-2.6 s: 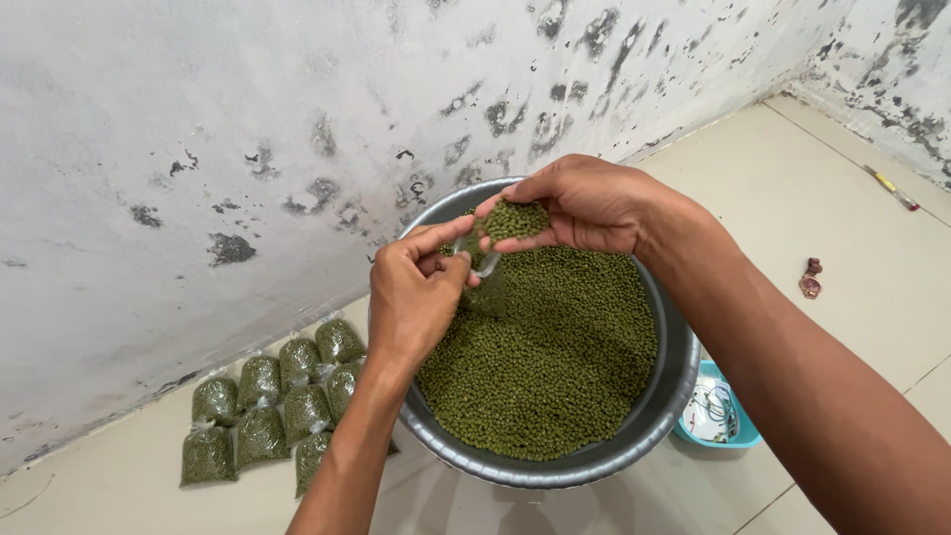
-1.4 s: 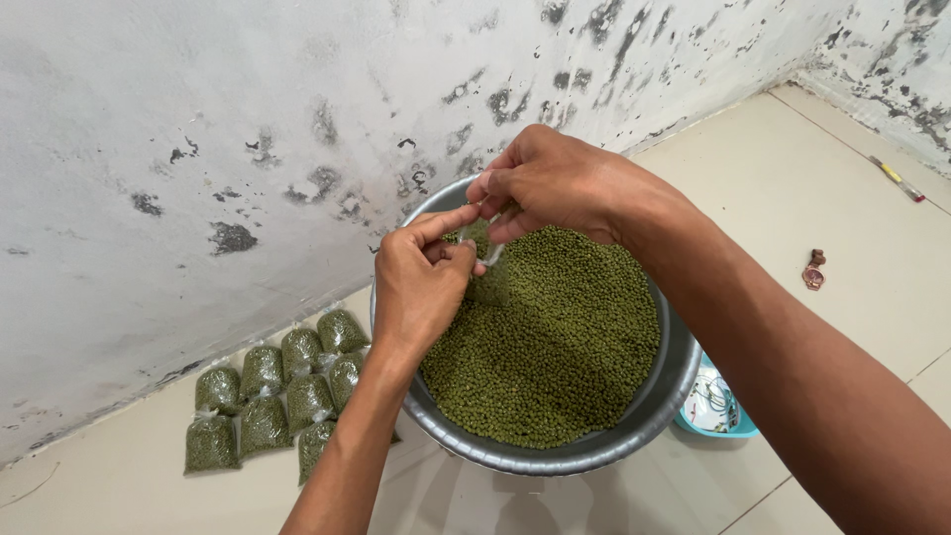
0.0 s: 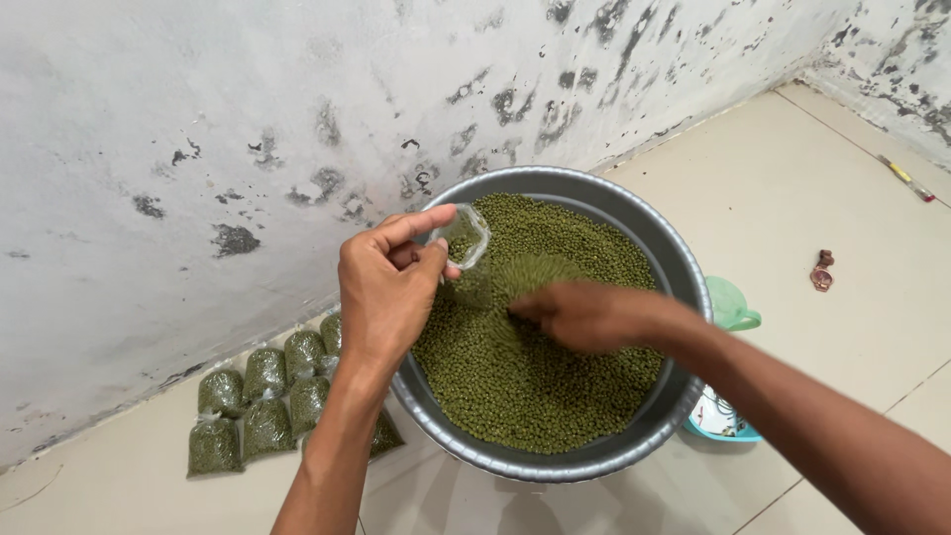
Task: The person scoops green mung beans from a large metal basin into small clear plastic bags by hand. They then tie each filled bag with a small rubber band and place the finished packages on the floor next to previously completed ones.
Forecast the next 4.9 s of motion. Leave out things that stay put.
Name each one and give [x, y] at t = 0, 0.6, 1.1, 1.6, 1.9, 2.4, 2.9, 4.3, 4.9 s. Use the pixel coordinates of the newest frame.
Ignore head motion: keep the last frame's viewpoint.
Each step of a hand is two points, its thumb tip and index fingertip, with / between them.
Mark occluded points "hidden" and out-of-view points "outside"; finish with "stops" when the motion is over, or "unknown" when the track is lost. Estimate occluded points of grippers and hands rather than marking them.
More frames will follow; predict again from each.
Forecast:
small clear plastic bag of mung beans: [467, 267] [472, 276] [475, 279] [479, 276] [479, 276] [483, 278] [483, 284] [486, 274] [502, 223]
left hand: [441, 243]/[447, 211] [447, 254]/[457, 220] [451, 254]/[462, 222] [454, 253]/[464, 221] [454, 256]/[466, 223] [464, 253]/[472, 217] [468, 249]/[475, 213] [485, 209]/[496, 193] [485, 176]/[495, 152]
right hand: [552, 326]/[503, 312] [594, 255]/[586, 269] [565, 260]/[558, 278] [544, 256]/[537, 280] [551, 234]/[532, 268] [534, 182]/[506, 215] [505, 188]/[499, 219] [499, 262]/[499, 236] [537, 192]/[541, 197]

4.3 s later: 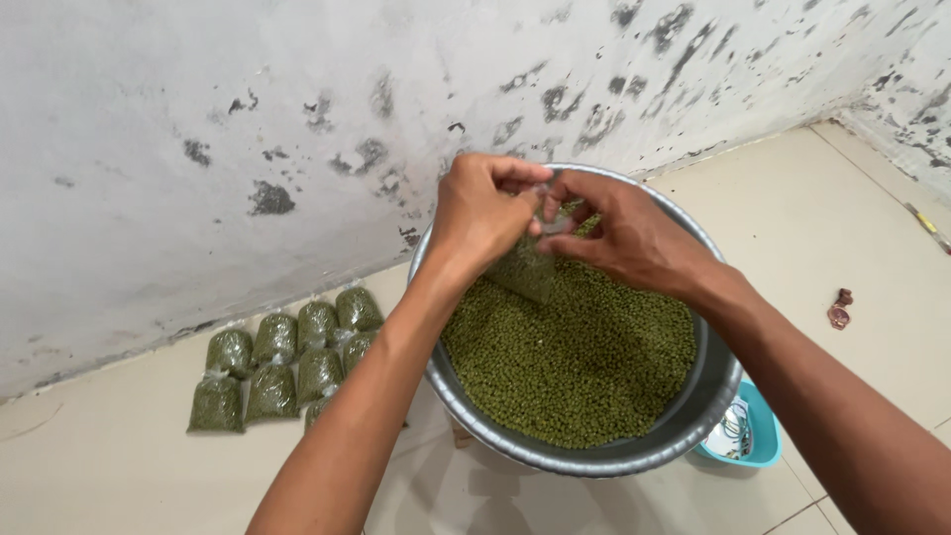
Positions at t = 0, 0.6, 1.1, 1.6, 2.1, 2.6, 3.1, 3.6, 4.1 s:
small clear plastic bag of mung beans: [528, 259] [550, 211] [542, 230] [547, 227] [557, 229] [559, 232] [563, 246] stops
left hand: [535, 196]/[547, 182] [540, 163]/[552, 143] [514, 188]/[514, 191] [530, 180]/[536, 178] [544, 182]/[545, 181] [557, 182]/[554, 183] [556, 188]/[555, 187] [558, 196]/[556, 196] [554, 204]/[547, 205]
right hand: [544, 246]/[545, 223] [591, 184]/[592, 191] [578, 201]/[581, 197] [592, 258]/[605, 260] [574, 295]/[581, 295] [612, 180]/[612, 178] [585, 193]/[583, 192] [615, 185]/[612, 195] [592, 213]/[590, 219]

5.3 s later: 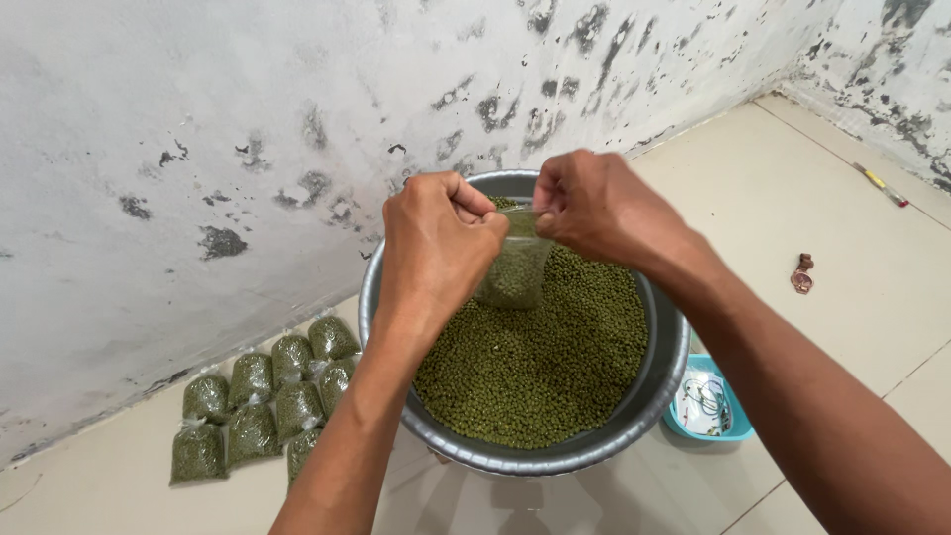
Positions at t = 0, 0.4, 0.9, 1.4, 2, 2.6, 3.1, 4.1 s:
left hand: [487, 225]/[487, 220] [489, 216]/[487, 213] [464, 215]/[456, 188] [501, 228]/[506, 230] [508, 210]/[499, 191] [504, 197]/[505, 200] [552, 252]/[533, 249] [530, 243]/[522, 250]
right hand: [546, 225]/[547, 226] [537, 180]/[540, 166] [520, 204]/[524, 210] [552, 165]/[551, 172] [532, 198]/[522, 216] [515, 243]/[511, 227] [523, 221]/[521, 226] [562, 231]/[506, 193]

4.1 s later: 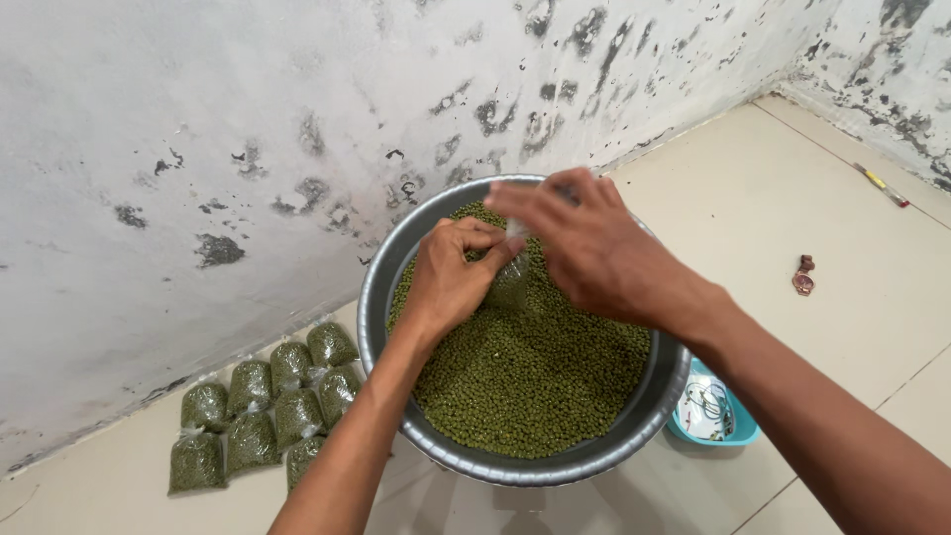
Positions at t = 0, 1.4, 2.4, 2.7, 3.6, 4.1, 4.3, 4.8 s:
small clear plastic bag of mung beans: [508, 273] [535, 257] [647, 247] [658, 250] [665, 252] [654, 254] [644, 253] [592, 264]
small green rubber band: hidden hidden hidden hidden [725, 378] [732, 325] [739, 320] [706, 233]
left hand: [521, 248]/[514, 255] [527, 246]/[525, 231] [634, 227]/[630, 214] [647, 231]/[642, 219] [656, 234]/[651, 222] [644, 236]/[639, 224] [634, 235]/[628, 222] [588, 245]/[582, 230]
right hand: [552, 237]/[493, 200] [663, 202]/[662, 207] [732, 393]/[731, 397] [729, 389]/[733, 395] [735, 383]/[731, 376] [758, 333]/[748, 333] [749, 320]/[749, 329] [720, 245]/[711, 248]

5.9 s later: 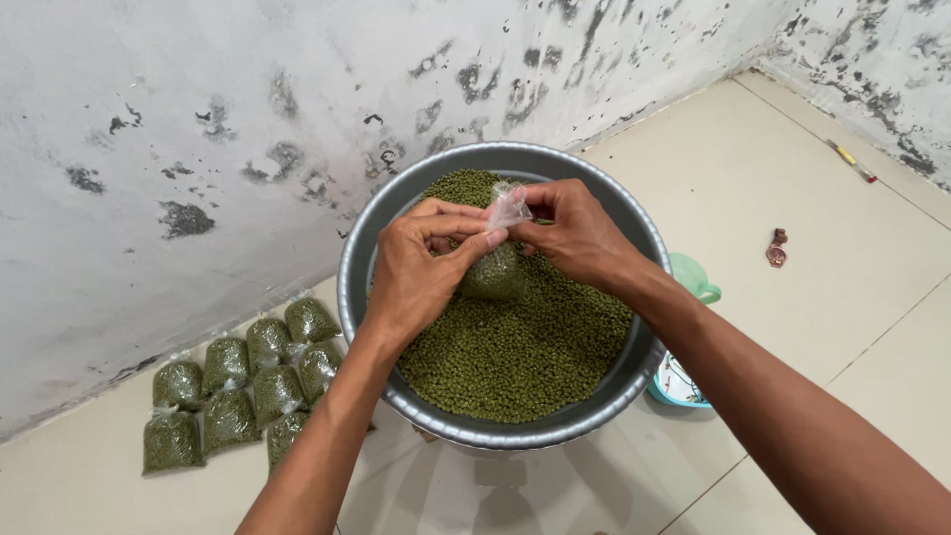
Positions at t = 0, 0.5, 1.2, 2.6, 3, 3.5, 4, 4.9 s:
small clear plastic bag of mung beans: [493, 262] [492, 253] [481, 251] [355, 221] [394, 245] [449, 239] [493, 219] [539, 223]
small green rubber band: hidden hidden hidden [345, 191] [390, 210] [458, 228] [488, 224] [488, 199]
left hand: [497, 243]/[493, 231] [490, 234]/[489, 219] [472, 231]/[468, 220] [327, 182]/[322, 188] [377, 209]/[375, 204] [444, 211]/[439, 208] [480, 193]/[484, 190] [492, 179]/[484, 175]
right hand: [500, 231]/[495, 228] [504, 231]/[497, 231] [493, 223]/[488, 220] [358, 197]/[362, 204] [404, 218]/[403, 220] [471, 236]/[464, 246] [493, 234]/[476, 240] [479, 185]/[459, 191]

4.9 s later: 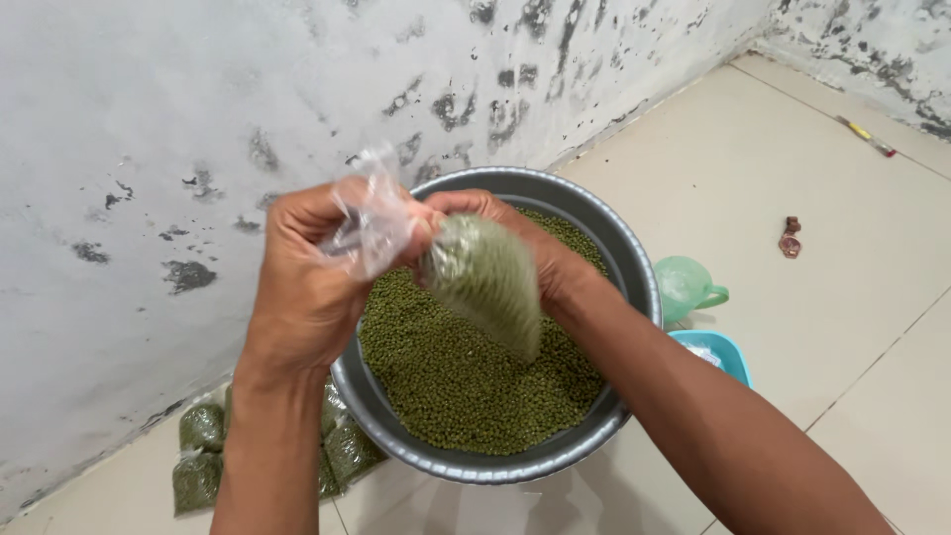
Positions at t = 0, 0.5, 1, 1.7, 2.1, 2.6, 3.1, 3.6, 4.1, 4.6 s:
small clear plastic bag of mung beans: [470, 272] [431, 266] [430, 286] [431, 301] [438, 294] [431, 295] [430, 297] [439, 297] stops
small green rubber band: [446, 241] [440, 227] [430, 258] hidden hidden hidden hidden hidden hidden hidden
left hand: [417, 236]/[410, 232] [408, 230]/[404, 211] [418, 251]/[407, 245] [426, 272]/[424, 256] [416, 269]/[412, 262] [405, 270]/[405, 275] [411, 278]/[413, 286] [424, 277]/[421, 276] [436, 277]/[437, 268] [437, 270]/[429, 266]
right hand: [428, 232]/[412, 239] [466, 226]/[454, 235] [437, 264]/[452, 253] [435, 276]/[441, 266] [441, 268]/[447, 258] [445, 267]/[450, 257] [444, 269]/[445, 258] [445, 259]/[433, 252] [440, 267]/[436, 256] [447, 267]/[444, 255]

